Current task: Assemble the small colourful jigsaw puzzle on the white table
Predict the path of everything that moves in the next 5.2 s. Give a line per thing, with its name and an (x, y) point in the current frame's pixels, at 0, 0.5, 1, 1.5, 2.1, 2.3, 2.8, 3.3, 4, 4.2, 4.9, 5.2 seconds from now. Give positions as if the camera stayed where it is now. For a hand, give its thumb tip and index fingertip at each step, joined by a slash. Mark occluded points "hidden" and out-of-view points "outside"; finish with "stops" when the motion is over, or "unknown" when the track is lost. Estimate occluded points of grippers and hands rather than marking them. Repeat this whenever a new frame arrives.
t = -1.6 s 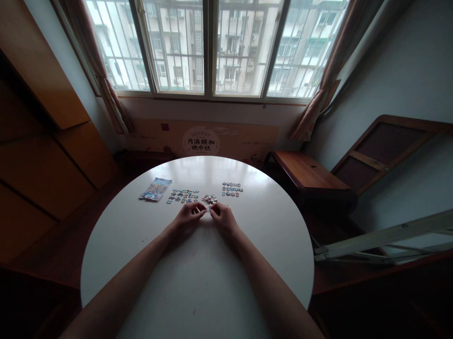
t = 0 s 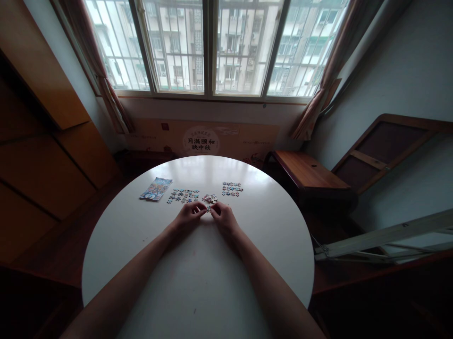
small colourful jigsaw piece: (208, 209) (209, 209) (210, 208) (208, 209) (228, 197) (240, 198) (244, 199) (244, 198) (242, 195) stops
right hand: (211, 210)/(211, 212) (211, 210)/(211, 211) (212, 207)/(210, 208) (213, 208)/(210, 205) (232, 197)/(230, 195) (244, 197)/(242, 196) (247, 200)/(247, 203) (245, 201)/(242, 202) (244, 201)/(240, 199) (242, 202)/(239, 198) (240, 203)/(239, 197) (242, 198)/(240, 195)

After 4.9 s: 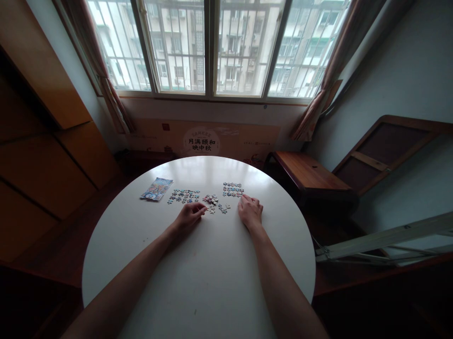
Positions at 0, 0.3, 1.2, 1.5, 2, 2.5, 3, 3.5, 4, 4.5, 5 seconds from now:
right hand: (241, 203)/(240, 198) (243, 198)/(240, 195) (225, 207)/(222, 205) (225, 206)/(222, 205) (209, 214)/(204, 211) (207, 213)/(205, 215) (207, 212)/(208, 215) (211, 208)/(212, 210) stops

